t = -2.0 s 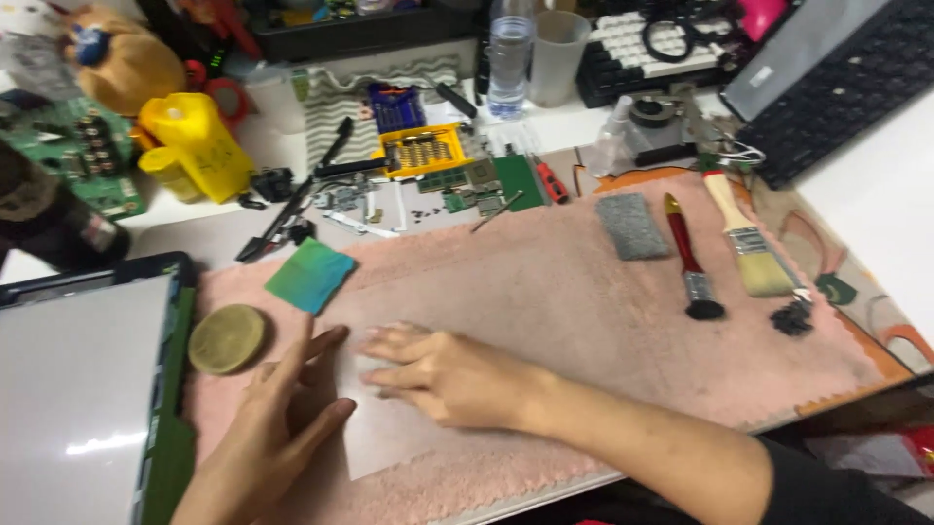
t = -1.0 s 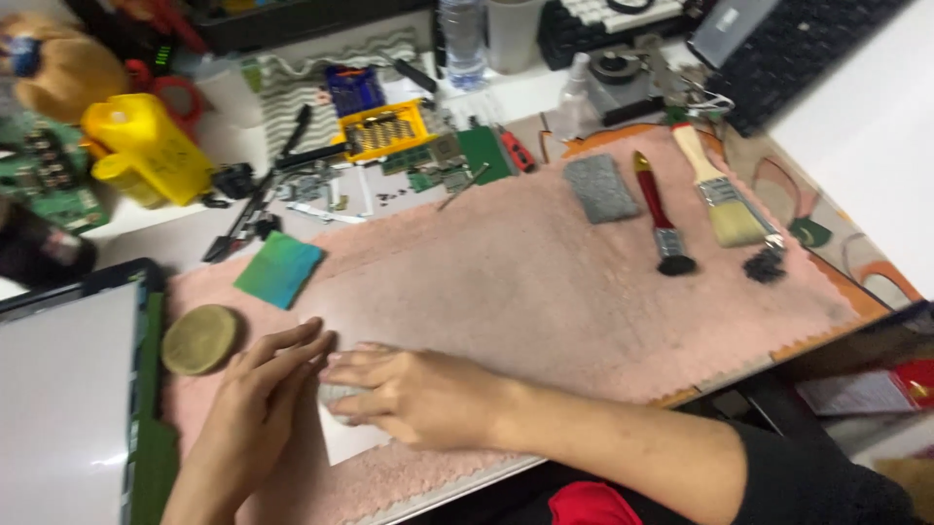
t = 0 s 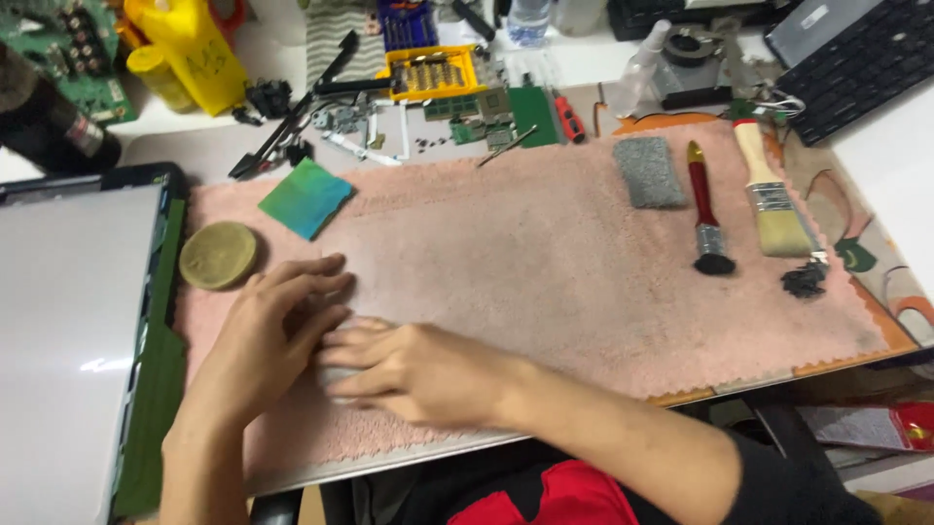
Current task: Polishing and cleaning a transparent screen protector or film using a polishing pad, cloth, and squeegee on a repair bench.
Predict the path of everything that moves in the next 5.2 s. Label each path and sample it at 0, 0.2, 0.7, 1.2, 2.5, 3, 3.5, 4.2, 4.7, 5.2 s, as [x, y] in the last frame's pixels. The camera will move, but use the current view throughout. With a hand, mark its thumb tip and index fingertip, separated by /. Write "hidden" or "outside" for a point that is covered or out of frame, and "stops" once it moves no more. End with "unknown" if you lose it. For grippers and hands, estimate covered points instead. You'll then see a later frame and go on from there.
round white polishing pad: [340, 365] [336, 372] [368, 348] [644, 204] [563, 218] [337, 266] [541, 177] [405, 270] [486, 231] [458, 268]
clear frosted film sheet: [482, 299] [481, 295] [478, 286] [478, 297] [461, 291] [478, 300] [466, 297] [462, 296] [464, 292] [470, 292]
left hand: [346, 313]/[354, 284] [329, 291]/[341, 271] [303, 282]/[315, 267] [329, 286]/[313, 256] [327, 328]/[332, 325] [338, 328]/[352, 336] [335, 333]/[344, 346] [327, 329]/[337, 346] stops
right hand: [347, 407]/[322, 393] [346, 414]/[323, 383] [370, 389]/[345, 334] [636, 243]/[648, 174] [571, 263]/[574, 174] [379, 308]/[302, 275] [551, 200]/[522, 165] [419, 313]/[372, 282] [475, 275]/[459, 229] [440, 284]/[434, 248]

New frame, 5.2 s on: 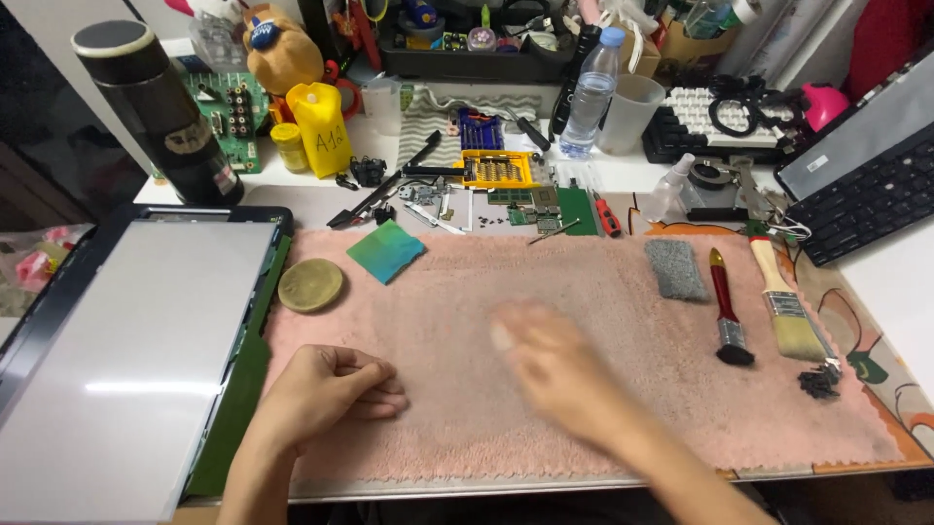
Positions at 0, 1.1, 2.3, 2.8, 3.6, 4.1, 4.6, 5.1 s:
round white polishing pad: [511, 330] [647, 345] [414, 365] [604, 274] [595, 303] [449, 423] [618, 339] [603, 371]
clear frosted film sheet: [518, 353] [512, 351] [525, 348] [520, 358] [526, 367] [537, 369] stops
left hand: [390, 365]/[398, 382] [387, 363]/[389, 368] [415, 428]/[430, 416] [415, 434]/[427, 427] [408, 431]/[425, 419] [407, 431]/[419, 428] [395, 429]/[419, 428] [401, 437]/[412, 431]
right hand: [497, 339]/[489, 310] [640, 370]/[632, 325] [414, 400]/[383, 372] [595, 288]/[586, 262] [588, 318]/[578, 288] [443, 460]/[425, 420] [609, 363]/[603, 321] [595, 401]/[574, 379]

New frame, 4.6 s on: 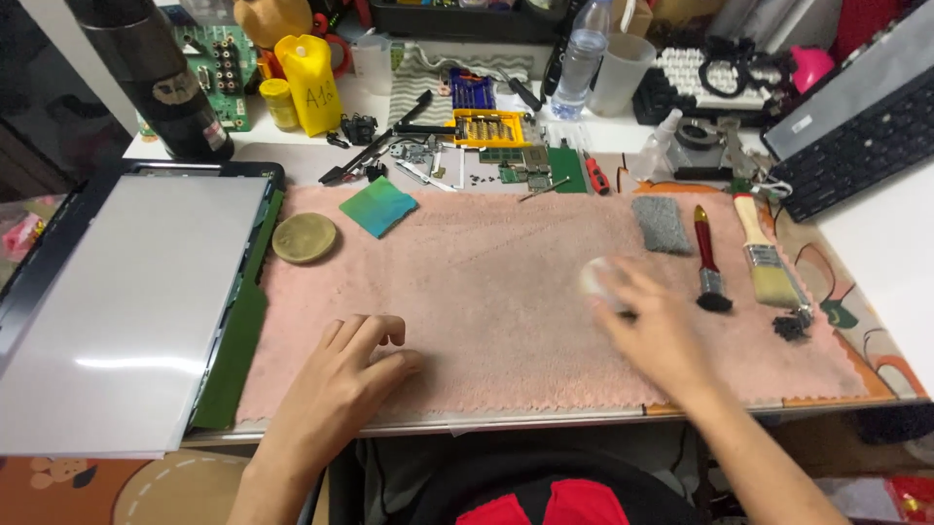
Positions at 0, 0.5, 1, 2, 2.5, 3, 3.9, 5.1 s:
round white polishing pad: [603, 283] [586, 311] [618, 276] [640, 274] stops
clear frosted film sheet: [518, 303] [523, 305] [458, 295] [609, 304] [613, 300] [642, 292] outside hidden
left hand: [389, 364]/[411, 362] [394, 371]/[405, 365] [249, 303]/[254, 300] [428, 262]/[430, 260] [433, 260]/[433, 256] [442, 247]/[441, 246] [532, 268]/[536, 266] [143, 355]/[92, 392]
right hand: [593, 306]/[589, 268] [579, 339]/[560, 319] [618, 284]/[620, 244] [797, 350]/[787, 311] [787, 343]/[775, 309] [818, 344]/[810, 314] outside [566, 303]/[586, 326]

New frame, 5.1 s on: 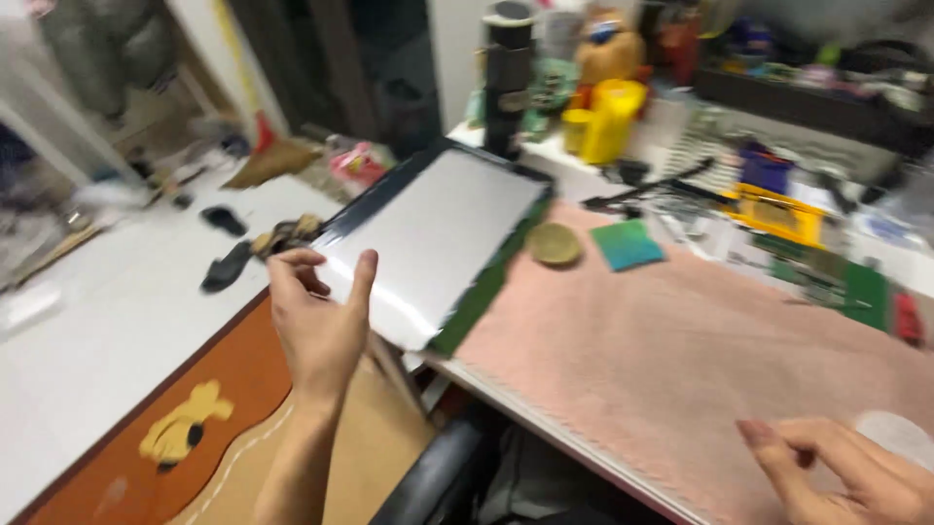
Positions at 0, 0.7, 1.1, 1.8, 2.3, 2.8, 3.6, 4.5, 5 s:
round white polishing pad: [895, 437] hidden hidden [862, 402] outside outside stops
glossy grey translucent film sheet: [430, 236] [383, 218] [341, 214] [566, 282] [645, 364] [662, 386] [676, 372] [666, 379] [663, 375]
small clear spray bottle: outside outside outside outside outside outside [687, 298] [837, 349] [857, 438]
left hand: [364, 255]/[322, 265] [288, 275]/[259, 268] [229, 255]/[242, 248] [467, 239]/[480, 243] [583, 296]/[586, 296] [586, 254]/[582, 252] [588, 254]/[589, 238] stops
right hand: [755, 407]/[768, 445] [524, 346]/[530, 356] [606, 362]/[609, 366] [818, 418]/[840, 359] outside [922, 281]/outside [676, 292]/[659, 260] [822, 341]/[811, 311] [823, 432]/[813, 405]

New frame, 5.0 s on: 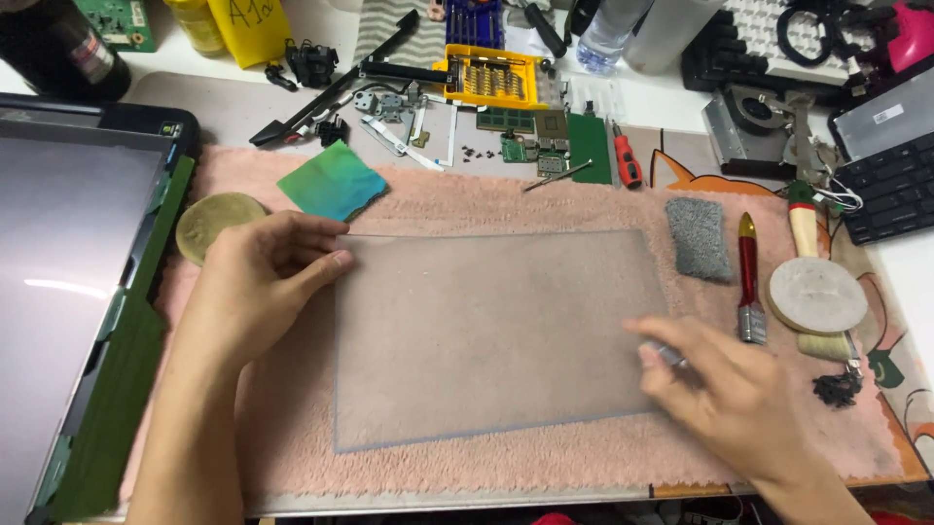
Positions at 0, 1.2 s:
small clear spray bottle: [668, 357] [714, 143]
left hand: [349, 260]/[350, 233] [321, 264]/[322, 250]
right hand: [640, 365]/[627, 339] [710, 135]/[748, 87]

